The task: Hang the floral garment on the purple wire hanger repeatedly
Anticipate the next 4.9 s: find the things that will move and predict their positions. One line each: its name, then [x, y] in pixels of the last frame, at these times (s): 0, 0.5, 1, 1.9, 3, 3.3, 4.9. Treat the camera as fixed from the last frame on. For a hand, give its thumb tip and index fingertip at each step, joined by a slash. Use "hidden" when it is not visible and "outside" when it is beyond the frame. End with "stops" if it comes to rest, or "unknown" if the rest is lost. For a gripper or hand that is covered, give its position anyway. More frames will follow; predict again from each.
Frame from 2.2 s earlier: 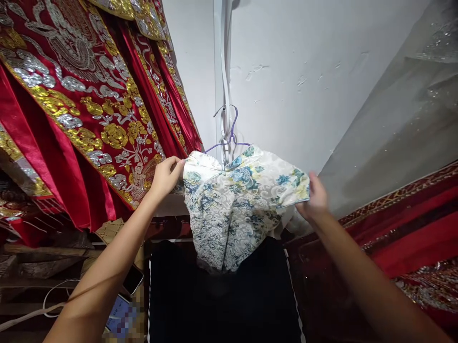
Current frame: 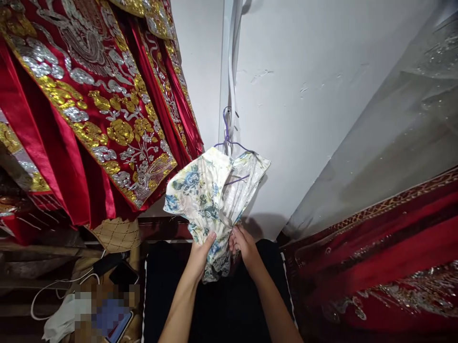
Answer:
white and blue floral garment: [213, 208] [220, 199] [231, 201] [223, 205] [233, 231] [220, 225] [236, 205]
left hand: [213, 232]/[208, 220] [223, 243]/[225, 244] [232, 231]/[232, 229] [167, 200]/[178, 196] [228, 249]/[227, 243] [183, 221]/[180, 228] [190, 158]/[188, 154]
right hand: [232, 227]/[230, 237] [220, 238]/[222, 253] [234, 162]/[231, 173] [231, 230]/[233, 243] [248, 196]/[239, 171] [243, 184]/[233, 176] [299, 162]/[275, 163]

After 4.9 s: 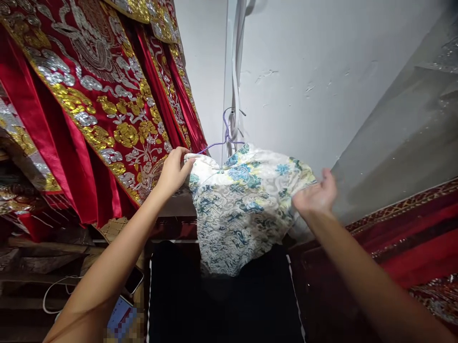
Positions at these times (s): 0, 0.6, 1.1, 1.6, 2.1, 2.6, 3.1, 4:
white and blue floral garment: [240, 205] [230, 242] [181, 263] [228, 198] [225, 207] [219, 202] [240, 200] [219, 204]
purple wire hanger: [229, 145] [199, 171] [196, 179] [259, 133] [240, 149] stops
left hand: [194, 159]/[192, 154] [209, 162]/[211, 163] [210, 166]/[238, 179] [199, 193]/[213, 187] [217, 235]/[214, 225] [225, 241]/[222, 232] [237, 234]/[238, 238] [161, 186]/[168, 187]
right hand: [305, 163]/[280, 163] [251, 209]/[241, 194] [222, 214]/[235, 177] [259, 170]/[284, 142] [246, 222]/[241, 228] [235, 241]/[234, 252] [252, 153]/[246, 162] [239, 226]/[238, 237]

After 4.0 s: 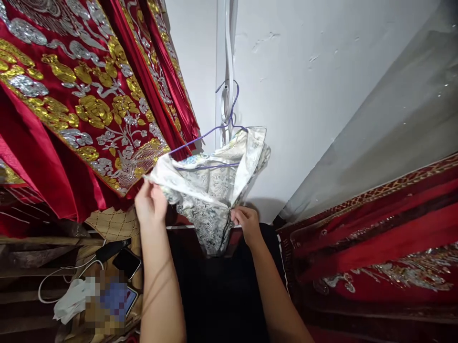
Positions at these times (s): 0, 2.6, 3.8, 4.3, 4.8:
white and blue floral garment: [213, 191] [247, 197] [195, 195] [219, 196] [214, 195]
purple wire hanger: [226, 136] [233, 125] [209, 112] [221, 129] [222, 130]
left hand: [149, 174]/[156, 176] [192, 136]/[188, 141] [155, 131]/[188, 144] [203, 205]/[198, 197] [207, 217]/[207, 212]
right hand: [233, 212]/[233, 222] [300, 125]/[279, 142] [246, 140]/[250, 116] [243, 177]/[235, 146] [232, 214]/[230, 226]

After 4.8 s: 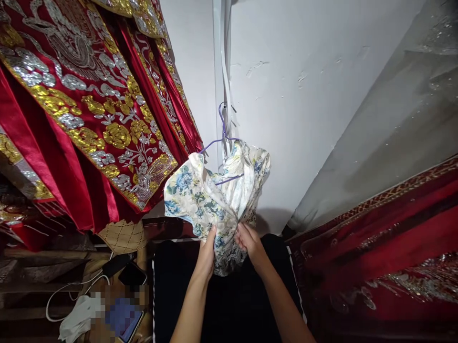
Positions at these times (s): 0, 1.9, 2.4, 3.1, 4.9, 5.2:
white and blue floral garment: [218, 205] [227, 207] [237, 242] [221, 219] [236, 203] [238, 183]
purple wire hanger: [225, 148] [225, 148] [225, 148] [225, 148] [217, 140] [206, 121]
right hand: [237, 224]/[236, 236] [234, 226]/[237, 240] [244, 214]/[220, 218] [241, 177]/[241, 180] [308, 158]/[283, 161] [327, 135]/[287, 135]

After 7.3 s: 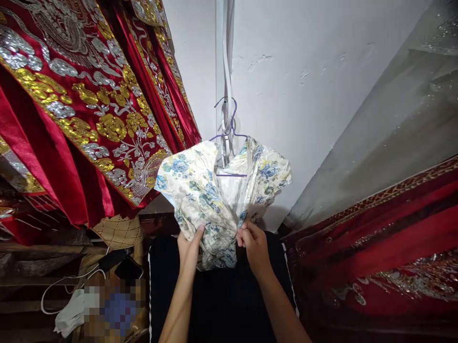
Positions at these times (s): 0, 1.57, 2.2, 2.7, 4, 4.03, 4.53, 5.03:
white and blue floral garment: [220, 200] [220, 193] [241, 211] [238, 238] [241, 201] [244, 198] [272, 175] [211, 261]
purple wire hanger: [231, 145] [231, 145] [231, 145] [231, 145] [232, 138] [232, 137] [261, 99] [192, 183]
left hand: [204, 230]/[192, 220] [163, 158]/[167, 158] [216, 208]/[219, 211] [224, 223]/[222, 233] [190, 149]/[195, 151] [190, 147]/[193, 151] [199, 133]/[197, 131] [207, 159]/[188, 188]
right hand: [238, 229]/[244, 243] [230, 201]/[234, 212] [247, 212]/[245, 222] [237, 221]/[236, 213] [295, 160]/[293, 160] [297, 157]/[292, 160] unknown

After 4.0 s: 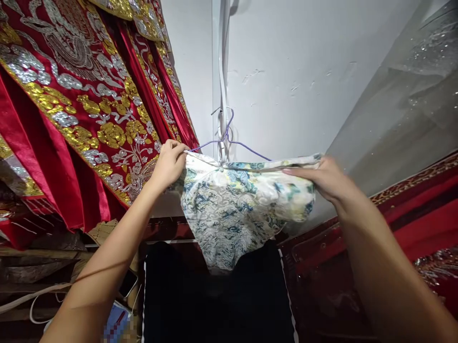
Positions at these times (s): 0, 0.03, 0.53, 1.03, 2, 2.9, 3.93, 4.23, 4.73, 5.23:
white and blue floral garment: [235, 205] [238, 202] [263, 181] [202, 262] [208, 201] [210, 204] [216, 202] [218, 198] [227, 199] [233, 237]
purple wire hanger: [225, 145] [225, 144] [250, 111] [184, 189] [215, 147] [211, 155] stops
left hand: [186, 154]/[191, 155] [187, 152]/[190, 156] [195, 140]/[193, 137] [201, 165]/[183, 192] [189, 208]/[187, 203] [207, 232]/[185, 223] [213, 185]/[212, 170] [203, 154]/[206, 155] [182, 209]/[186, 207] [231, 219]/[237, 224]

